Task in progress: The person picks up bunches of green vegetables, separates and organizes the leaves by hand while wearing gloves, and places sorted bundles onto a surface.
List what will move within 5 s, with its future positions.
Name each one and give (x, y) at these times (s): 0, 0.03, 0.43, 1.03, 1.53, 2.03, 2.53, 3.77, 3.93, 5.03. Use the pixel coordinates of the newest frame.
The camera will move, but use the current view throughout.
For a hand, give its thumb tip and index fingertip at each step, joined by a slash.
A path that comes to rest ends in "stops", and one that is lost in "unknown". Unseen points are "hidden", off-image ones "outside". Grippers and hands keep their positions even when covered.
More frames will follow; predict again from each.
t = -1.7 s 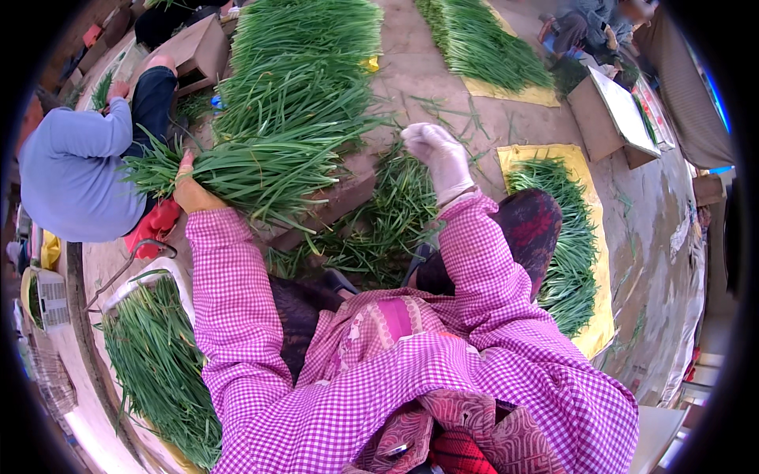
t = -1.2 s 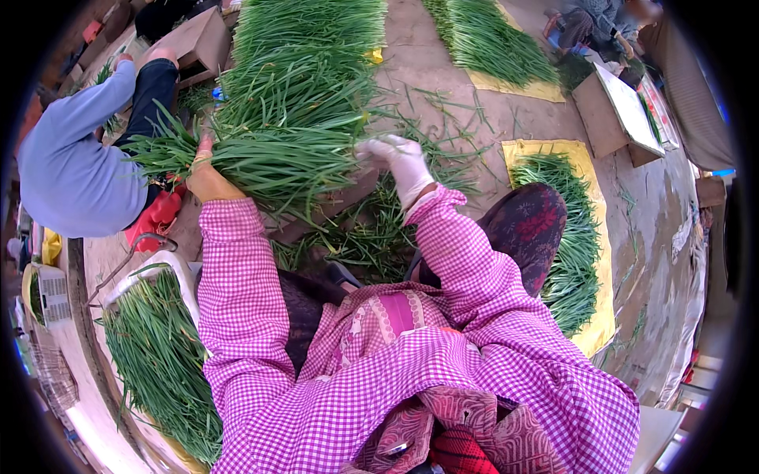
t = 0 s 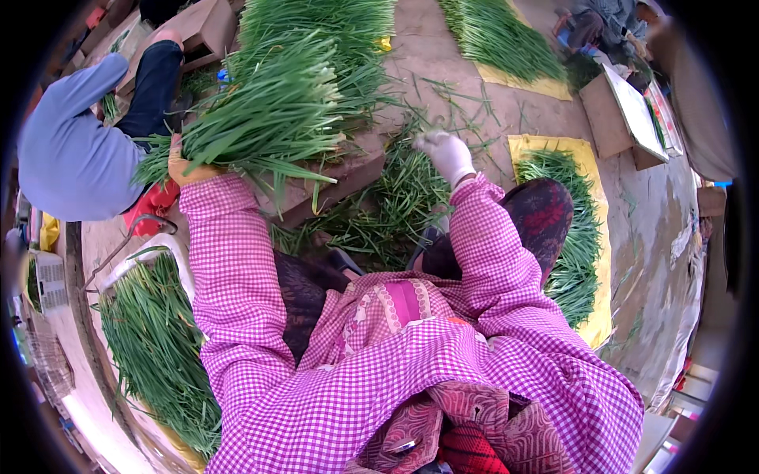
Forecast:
bunch of green garlic chives: (247, 124) (243, 126) (255, 126) (247, 144) (258, 155) (253, 166) (264, 166) (251, 160) (252, 156) (256, 144)
left hand: (177, 140)/(189, 123) (174, 143)/(185, 127) (172, 135)/(189, 118) (177, 130)/(193, 121) (224, 111)/(241, 93) (188, 125)/(197, 145) (214, 124)/(222, 107) (189, 133)/(200, 135) (202, 128)/(214, 130) (201, 121)/(224, 113)
right hand: (410, 135)/(406, 135) (406, 148)/(409, 143) (272, 190)/(262, 193) (455, 97)/(439, 101) (332, 159)/(327, 145) (402, 147)/(402, 142) (356, 114)/(346, 125) (401, 131)/(408, 118) (323, 173)/(323, 140) (372, 116)/(365, 124)

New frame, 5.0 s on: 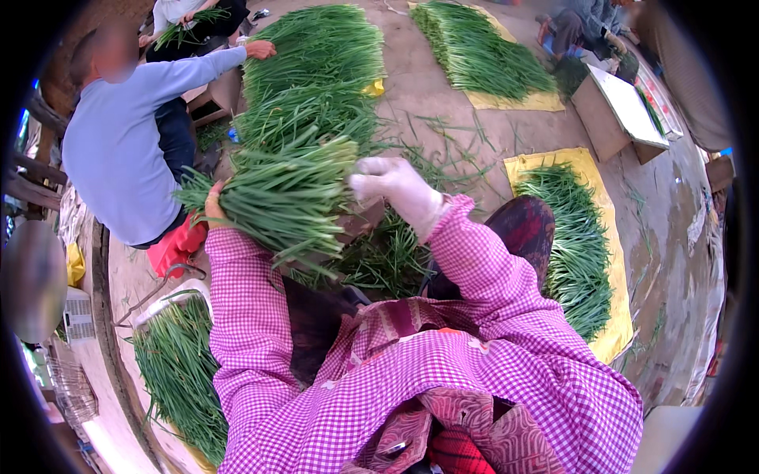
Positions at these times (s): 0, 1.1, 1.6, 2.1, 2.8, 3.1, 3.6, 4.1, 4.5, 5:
bunch of green garlic chives: (270, 198) (244, 202) (233, 204) (212, 211) (218, 211) (233, 202) (240, 192) (240, 194) (256, 190) (250, 188)
left hand: (220, 180)/(240, 172) (195, 208)/(211, 198) (190, 211)/(204, 199) (184, 209)/(197, 195) (184, 224)/(196, 209) (184, 220)/(194, 204) (188, 219)/(195, 200) (186, 222)/(197, 200) (195, 205)/(205, 189) (193, 210)/(203, 194)
right hand: (358, 175)/(354, 181) (393, 146)/(382, 145) (375, 185)/(371, 192) (360, 195)/(358, 201) (353, 186)/(348, 198) (290, 204)/(284, 206) (326, 242)/(321, 232) (369, 205)/(364, 213) (299, 198)/(295, 190) (374, 177)/(367, 185)

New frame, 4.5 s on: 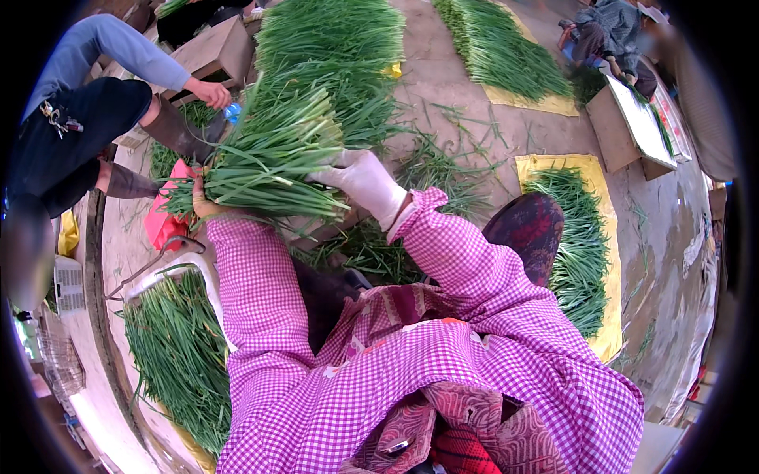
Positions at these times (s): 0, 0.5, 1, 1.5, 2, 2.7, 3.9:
bunch of green garlic chives: (263, 164) (258, 161) (261, 170) (269, 180) (263, 174) (257, 178) (260, 171)
left hand: (198, 175)/(210, 159) (195, 181)/(207, 165) (192, 181)/(200, 164) (197, 178)/(206, 166) (194, 183)/(205, 168) (188, 186)/(196, 174) (190, 185)/(198, 173)
right hand: (315, 175)/(310, 166) (396, 160)/(387, 167) (310, 191)/(310, 187) (341, 220)/(345, 219) (351, 180)/(347, 152) (461, 127)/(466, 122) (341, 182)/(331, 193)

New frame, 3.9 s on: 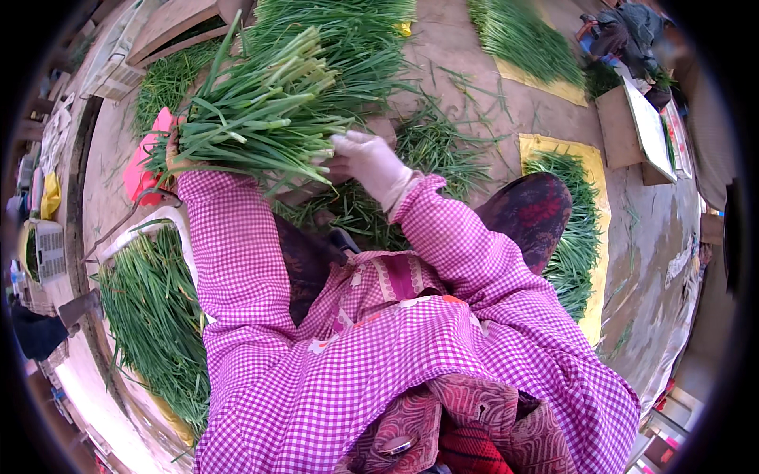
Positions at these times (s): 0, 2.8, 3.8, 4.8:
bunch of green garlic chives: (249, 118) (251, 121) (247, 139) (242, 148)
left hand: (170, 133)/(181, 120) (176, 130)/(188, 114) (157, 137)/(162, 122) (154, 151)/(153, 132)
right hand: (340, 133)/(328, 144) (311, 116)/(311, 105) (353, 197)/(348, 196) (391, 129)/(379, 125)

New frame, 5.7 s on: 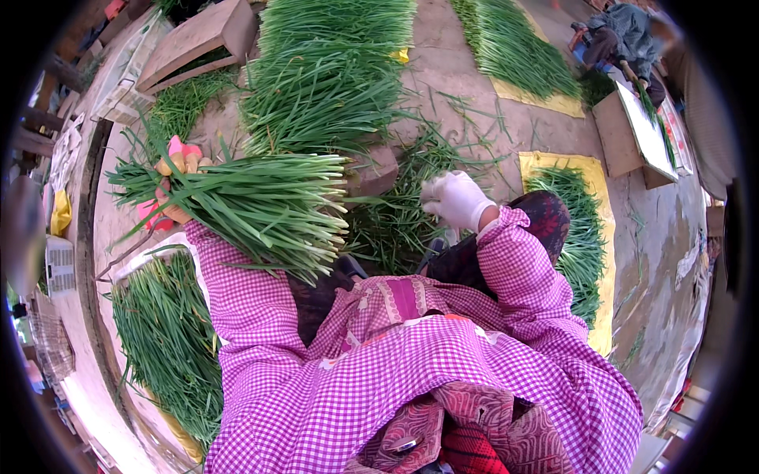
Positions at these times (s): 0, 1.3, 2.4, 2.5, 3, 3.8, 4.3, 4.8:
bunch of green garlic chives: (247, 201) (249, 220) (253, 216) (255, 212) (250, 173) (255, 157) stops
left hand: (162, 187)/(168, 178) (169, 203)/(180, 197) (169, 185)/(177, 182) (169, 185)/(176, 181) (166, 167)/(173, 168) (177, 141)/(186, 140) (199, 106)/(208, 106) (180, 124)/(190, 121)
right hand: (418, 207)/(412, 197) (316, 132)/(307, 136) (323, 195)/(303, 191) (327, 198)/(306, 192) (321, 194)/(291, 185) (335, 130)/(328, 128) (336, 126)/(326, 127) (322, 159)/(315, 155)

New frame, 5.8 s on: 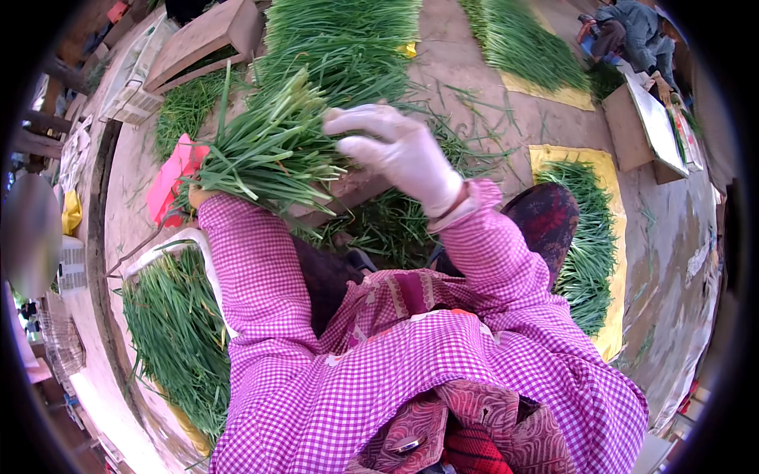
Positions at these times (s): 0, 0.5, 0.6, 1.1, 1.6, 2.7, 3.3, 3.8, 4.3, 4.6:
bunch of green garlic chives: (261, 148) (265, 155) (258, 153) (257, 151) (251, 157) (254, 166) (242, 176) (249, 178) (246, 187) (246, 188)
left hand: (188, 115)/(200, 109) (183, 122)/(196, 115) (181, 123)/(194, 116) (178, 125)/(192, 118) (168, 151)/(181, 140) (166, 158)/(180, 146) (163, 169)/(178, 154) (169, 163)/(185, 148) (176, 163)/(193, 152) (184, 165)/(200, 157)
right hand: (343, 147)/(336, 130) (318, 180)/(311, 176) (372, 177)/(365, 185) (317, 169)/(310, 172) (368, 143)/(364, 135) (289, 177)/(288, 163) (404, 181)/(396, 169) (315, 169)/(313, 163) (368, 135)/(372, 103) (354, 133)/(351, 132)

